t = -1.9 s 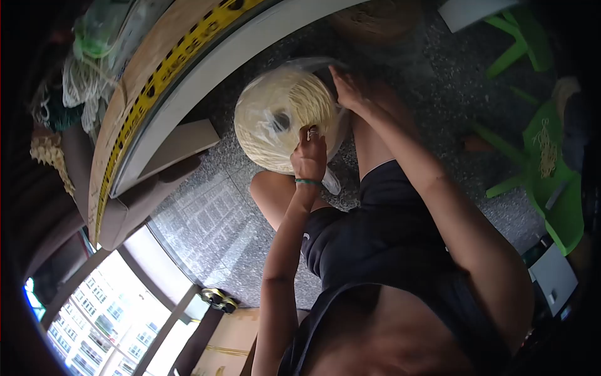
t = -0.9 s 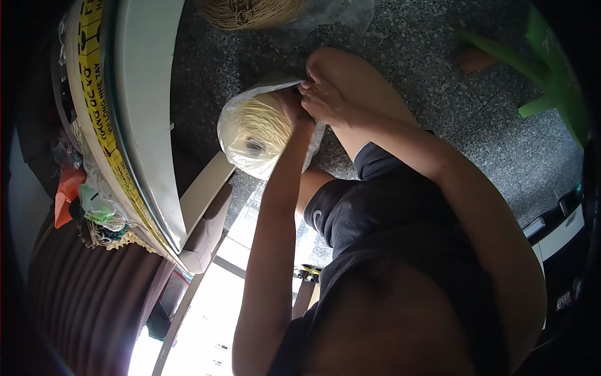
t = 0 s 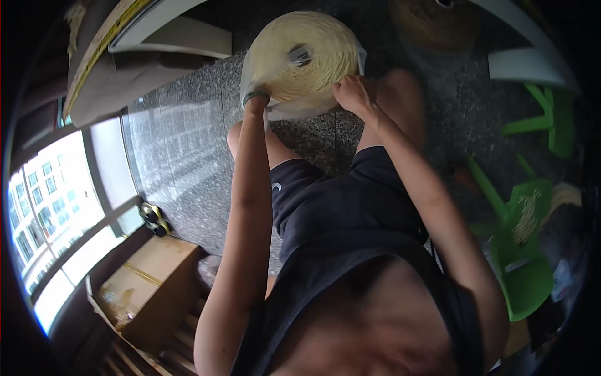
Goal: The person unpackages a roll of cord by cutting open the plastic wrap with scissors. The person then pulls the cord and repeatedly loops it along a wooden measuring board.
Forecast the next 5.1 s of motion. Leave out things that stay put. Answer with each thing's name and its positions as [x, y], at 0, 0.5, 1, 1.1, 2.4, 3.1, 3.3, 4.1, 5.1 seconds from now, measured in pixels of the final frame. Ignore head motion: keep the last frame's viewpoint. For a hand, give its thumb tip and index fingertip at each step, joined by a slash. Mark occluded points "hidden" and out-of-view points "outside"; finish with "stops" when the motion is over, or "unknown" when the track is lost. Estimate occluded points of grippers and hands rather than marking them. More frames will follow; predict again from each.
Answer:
clear plastic bag: [296, 103] [291, 84] [289, 75] [291, 75] [285, 81] [289, 87] [286, 89] [292, 91] [290, 91]
cream cord: [302, 62] [302, 62] [302, 62] [302, 62] [302, 62] [302, 62] [302, 62] [266, 63] [266, 64]
left hand: [267, 76]/[261, 70] [290, 78]/[288, 74] [260, 87]/[247, 83] [257, 85]/[244, 82] [222, 91]/[242, 85] [256, 81]/[260, 82] [256, 82]/[258, 82] [259, 77]/[262, 79] [253, 75]/[260, 75]
right hand: [335, 87]/[344, 87] [333, 34]/[349, 24] [265, 23]/[281, 16] [265, 22]/[282, 18] [264, 77]/[266, 74] [243, 62]/[247, 61] [252, 77]/[253, 68] [242, 74]/[247, 72] [239, 67]/[245, 69]

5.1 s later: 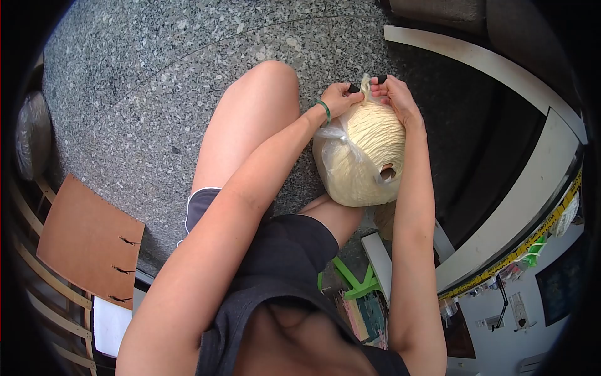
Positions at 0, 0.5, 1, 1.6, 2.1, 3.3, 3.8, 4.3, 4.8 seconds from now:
clear plastic bag: [343, 155] [343, 156] [343, 156] [342, 160] [340, 180] [417, 208] stops
cream cord: [366, 91] [363, 93] [368, 93] [429, 174] [425, 285] [343, 336] outside outside outside
left hand: [363, 98]/[358, 98] [359, 93]/[358, 97] [358, 93]/[355, 98] [361, 99]/[359, 100] [339, 136]/[354, 120] [347, 218]/[349, 210] [357, 285]/[361, 273] [369, 330]/[374, 318] [378, 317]/[373, 308]
right hand: [381, 81]/[374, 84] [365, 95]/[375, 94] [372, 83]/[371, 93] [499, 205]/[487, 199] outside outside [379, 353]/[375, 346] [398, 330]/[397, 323] [394, 323]/[395, 317]

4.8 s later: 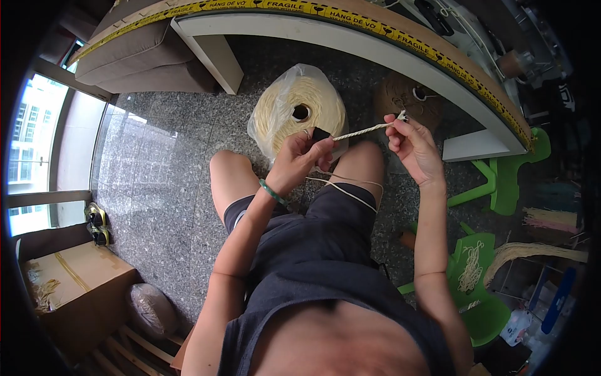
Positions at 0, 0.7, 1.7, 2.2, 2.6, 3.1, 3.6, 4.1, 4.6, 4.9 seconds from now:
cream cord: [359, 133] [349, 130] [350, 136] [381, 81] [430, 83] hidden hidden hidden [103, 10] [103, 30]
left hand: [330, 141]/[334, 146] [339, 137]/[336, 145] [213, 154]/[216, 153] [178, 16]/[185, 17] unknown
right hand: [401, 122]/[389, 120] [417, 106]/[395, 106] [498, 130]/[494, 129] unknown

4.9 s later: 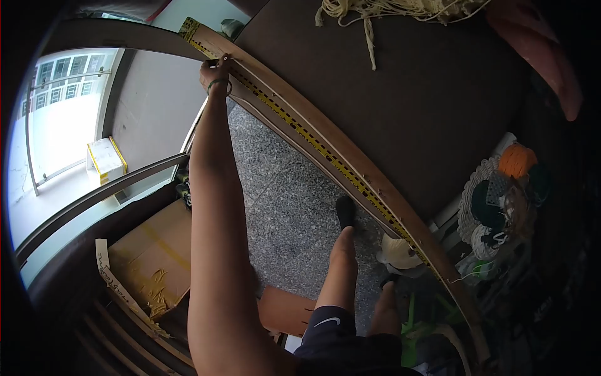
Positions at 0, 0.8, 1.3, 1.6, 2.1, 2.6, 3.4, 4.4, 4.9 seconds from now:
cream cord: [347, 174] [396, 316] [432, 360] outside [432, 347] [455, 342] [432, 328] [438, 331] [444, 323]
left hand: [228, 56]/[218, 65] [383, 305]/[387, 299] [404, 330]/[407, 323] [386, 375]/[391, 367] [429, 349]/[430, 341] [451, 342]/[450, 334] [446, 341]/[445, 335] [469, 368]/[470, 369] [463, 353]/[465, 351]
right hand: [486, 357]/[485, 359] [488, 334]/[491, 330] [489, 349]/[490, 344] [485, 349]/[486, 345] [481, 321]/[480, 321] [482, 324]/[481, 325] [476, 322]/[476, 322] [470, 322]/[470, 319] [466, 320]/[469, 318]

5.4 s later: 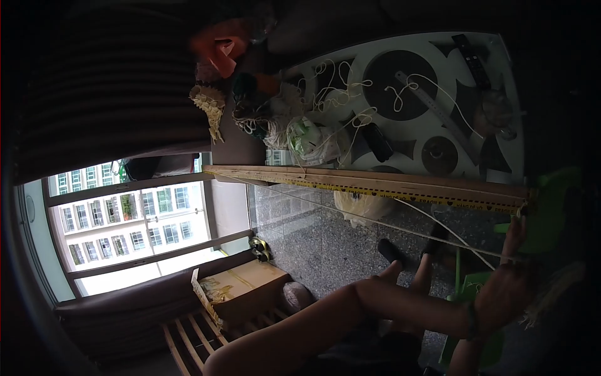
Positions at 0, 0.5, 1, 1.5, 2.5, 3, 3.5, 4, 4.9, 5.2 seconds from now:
cream cord: [413, 233] [461, 190] [491, 200] [492, 201] [453, 188] [482, 205] [441, 219] [355, 260] [217, 277] [244, 250]
left hand: [521, 293]/[525, 278] [523, 226]/[524, 220] [533, 207]/[531, 195] [534, 211]/[531, 199] [534, 201]/[534, 190] [523, 194]/[520, 180] [383, 233]/[377, 232] [280, 270]/[276, 267] [190, 277]/[195, 273] [196, 234]/[199, 231]
right hand: [515, 235]/[523, 222] [508, 226]/[511, 218] [511, 221]/[521, 212] [510, 222]/[520, 212] [514, 218]/[522, 211] [510, 222]/[520, 214] [509, 221]/[522, 210] [512, 223]/[525, 207] [249, 253]/[244, 238] [298, 245]/[301, 247]

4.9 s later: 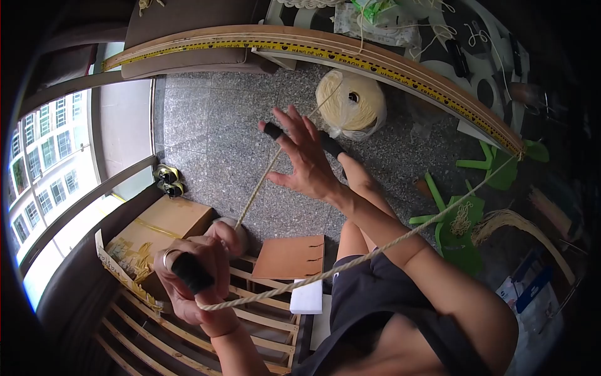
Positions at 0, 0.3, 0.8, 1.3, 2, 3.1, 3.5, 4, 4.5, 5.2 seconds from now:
cream cord: [357, 263] [299, 162] [382, 113] [263, 31] [111, 73] [188, 68] [274, 91] [385, 129] [462, 146] [463, 110]
left hand: [207, 323]/[199, 291] [176, 111]/[184, 101] outside outside [108, 53]/[107, 55] [126, 59]/[123, 64] [152, 58]/[143, 69] [202, 51]/[199, 54] [204, 53]/[204, 60] [316, 60]/[294, 59]
right hand: [276, 173]/[277, 134] [352, 152]/[362, 155] [503, 278]/[500, 277] [445, 280]/[440, 273] [112, 82]/[116, 84] [217, 70]/[226, 73] [356, 125]/[364, 130] [514, 244]/[511, 241] [550, 225]/[550, 214] [523, 136]/[519, 141]

